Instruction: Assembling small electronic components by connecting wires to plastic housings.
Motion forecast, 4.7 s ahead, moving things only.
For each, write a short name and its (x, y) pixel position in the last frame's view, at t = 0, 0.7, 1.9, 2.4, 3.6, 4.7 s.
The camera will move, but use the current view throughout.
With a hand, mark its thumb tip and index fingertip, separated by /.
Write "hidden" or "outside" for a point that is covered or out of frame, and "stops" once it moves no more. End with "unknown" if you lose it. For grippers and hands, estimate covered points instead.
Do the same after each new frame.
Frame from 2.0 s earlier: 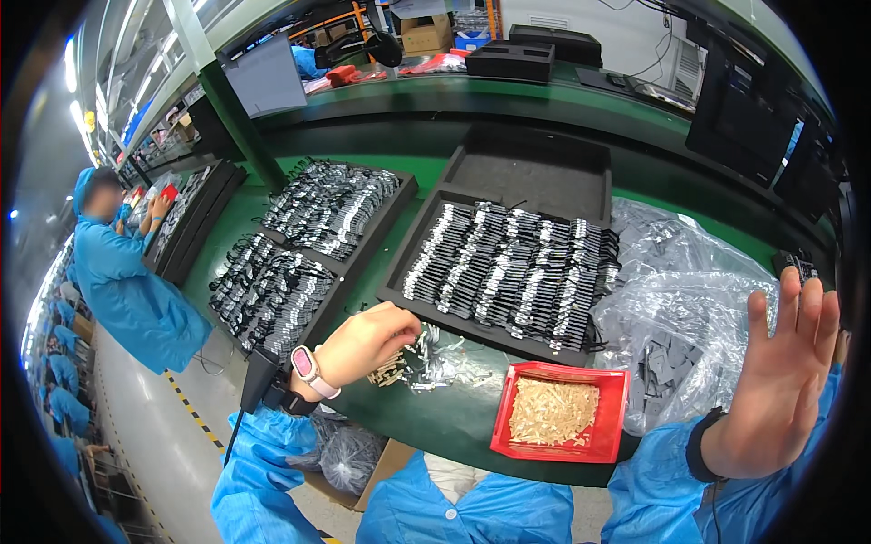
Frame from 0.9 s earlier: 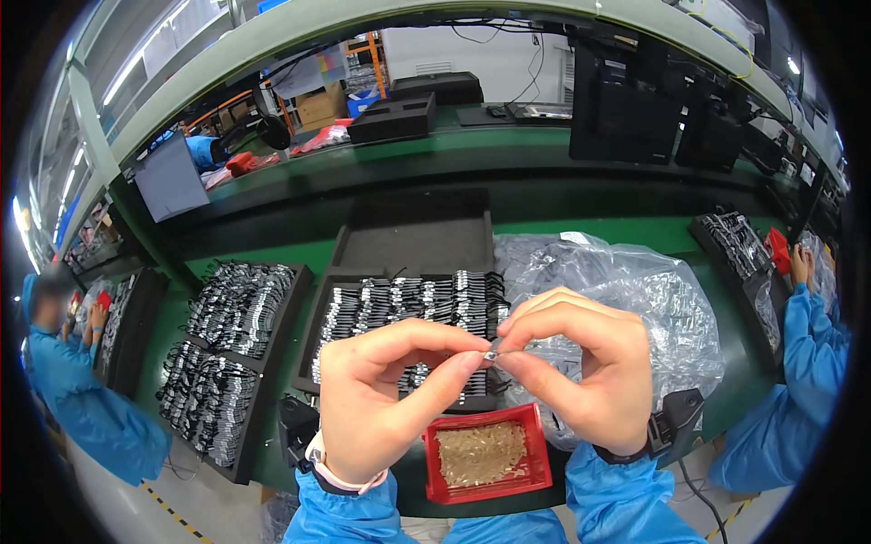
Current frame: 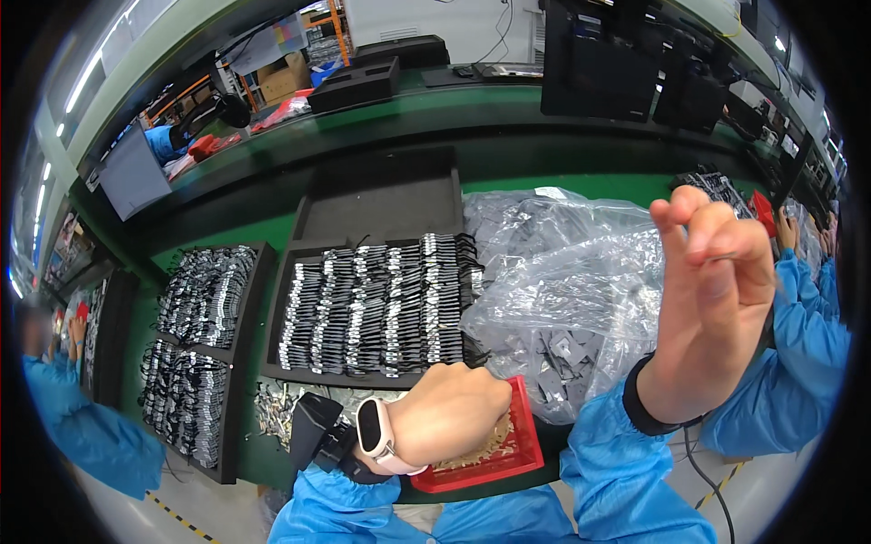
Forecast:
black flex cable with tan end strip: (708, 256) (769, 264) (660, 269) (516, 317) (489, 332) (478, 307)
gray plastic housing plate: hidden hidden (485, 302) (424, 297) (432, 313) (430, 306)
left hand: (479, 414)/(487, 409) (565, 362)/(573, 349) (461, 311)/(482, 280) (436, 342)/(391, 310) (457, 365)/(398, 352) (447, 345)/(400, 337)
right hand: (702, 274)/(698, 256) (795, 268)/(788, 250) (649, 272)/(662, 245) (494, 338)/(498, 315) (467, 375)/(471, 354) (455, 352)/(448, 293)

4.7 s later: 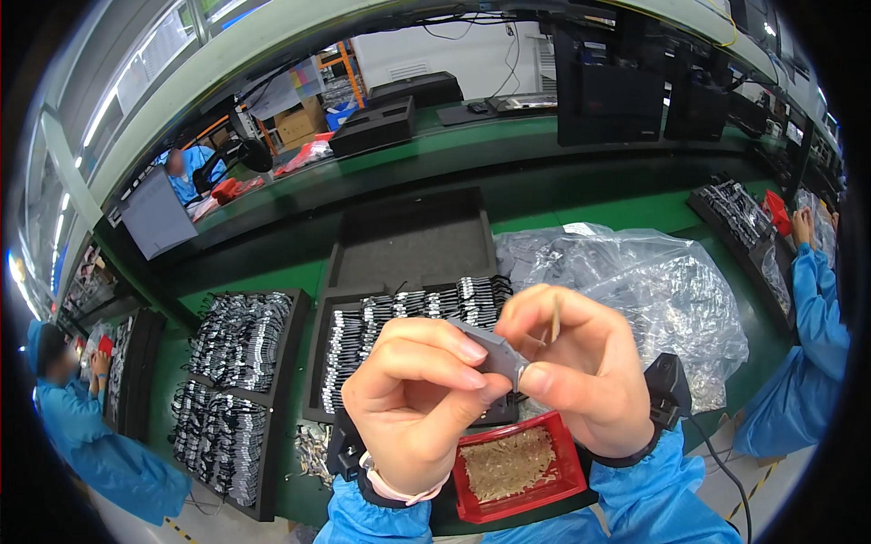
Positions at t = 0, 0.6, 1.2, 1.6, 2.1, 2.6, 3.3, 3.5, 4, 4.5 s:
black flex cable with tan end strip: (536, 351) (527, 350) (518, 300) (515, 328) (517, 344) (504, 351) (507, 362) stops
gray plastic housing plate: (493, 354) (488, 351) (559, 351) (565, 379) (564, 388) (546, 401) (525, 415) (529, 418) (531, 416) (517, 415)
left hand: (507, 386)/(468, 383) (509, 374)/(489, 378) (553, 423)/(519, 427) (495, 365)/(501, 350) (485, 363)/(495, 351) (440, 358)/(444, 345) (477, 364)/(479, 346) (477, 363)/(479, 346) (458, 363)/(458, 349) (469, 361)/(475, 346)
right hand: (518, 392)/(508, 341) (523, 369)/(536, 338) (542, 322)/(532, 304) (536, 347)/(515, 338) (534, 355)/(510, 353) (534, 370)/(525, 356) (523, 384)/(529, 366) (521, 385)/(527, 367) (522, 387)/(522, 367) (513, 381)/(521, 365)

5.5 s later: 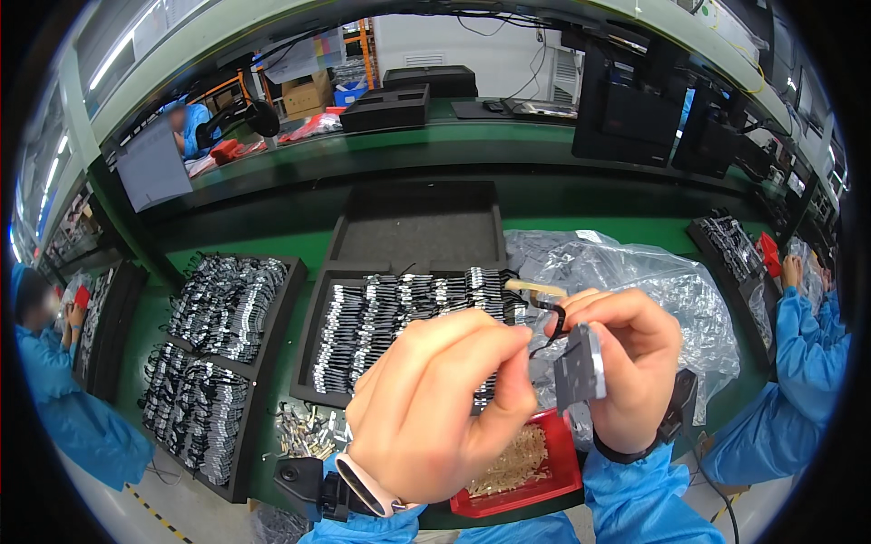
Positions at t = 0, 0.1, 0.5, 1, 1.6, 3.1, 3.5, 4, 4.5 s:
black flex cable with tan end strip: (559, 320) (557, 320) (564, 312) (562, 303) (563, 304) (680, 261) (671, 260) (672, 266) (655, 274)
gray plastic housing plate: (578, 369) (584, 364) (596, 350) (597, 339) (599, 339) (709, 284) (699, 290) (684, 313) (649, 335)
left hand: (497, 350)/(512, 331) (506, 352)/(524, 338) (517, 351)/(551, 332) (521, 335)/(551, 319) (522, 337)/(554, 318) (517, 442)/(512, 438) (524, 442)/(522, 432) (523, 433)/(522, 426) (586, 407)/(581, 390)
right hand: (577, 333)/(571, 318) (578, 328)/(568, 312) (586, 316)/(573, 302) (600, 313)/(575, 292) (603, 313)/(576, 289) (729, 273)/(694, 229) (716, 271)/(676, 232) (701, 288)/(671, 254) (667, 301)/(661, 275)

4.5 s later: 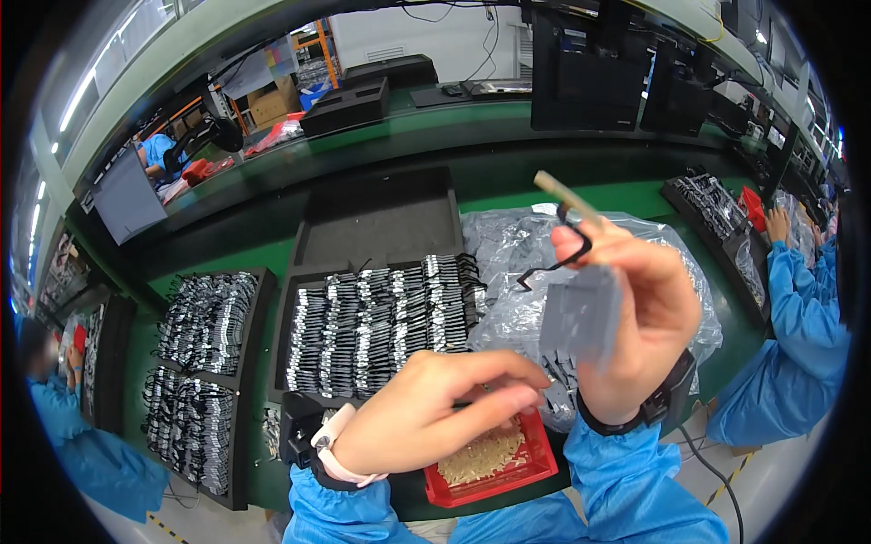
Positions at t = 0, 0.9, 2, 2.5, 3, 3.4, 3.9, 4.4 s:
black flex cable with tan end strip: (582, 248) (535, 312) (487, 354) (456, 361) (441, 338) (429, 337) (417, 334) (394, 348)
gray plastic housing plate: (581, 318) (438, 353) (463, 345) (430, 372) (425, 365) (416, 361) (409, 358) (438, 354)
left hand: (531, 397)/(536, 376) (418, 371)/(412, 332) (448, 372)/(420, 344) (472, 383)/(445, 360) (459, 364)/(425, 345) (452, 361)/(420, 345) (440, 361)/(413, 335) (427, 367)/(398, 338)
right hand: (599, 277)/(592, 247) (493, 383)/(471, 346) (483, 373)/(490, 340) (465, 387)/(476, 364) (458, 394)/(465, 355) (451, 397)/(456, 341) (432, 402)/(441, 312) (472, 369)/(520, 256)

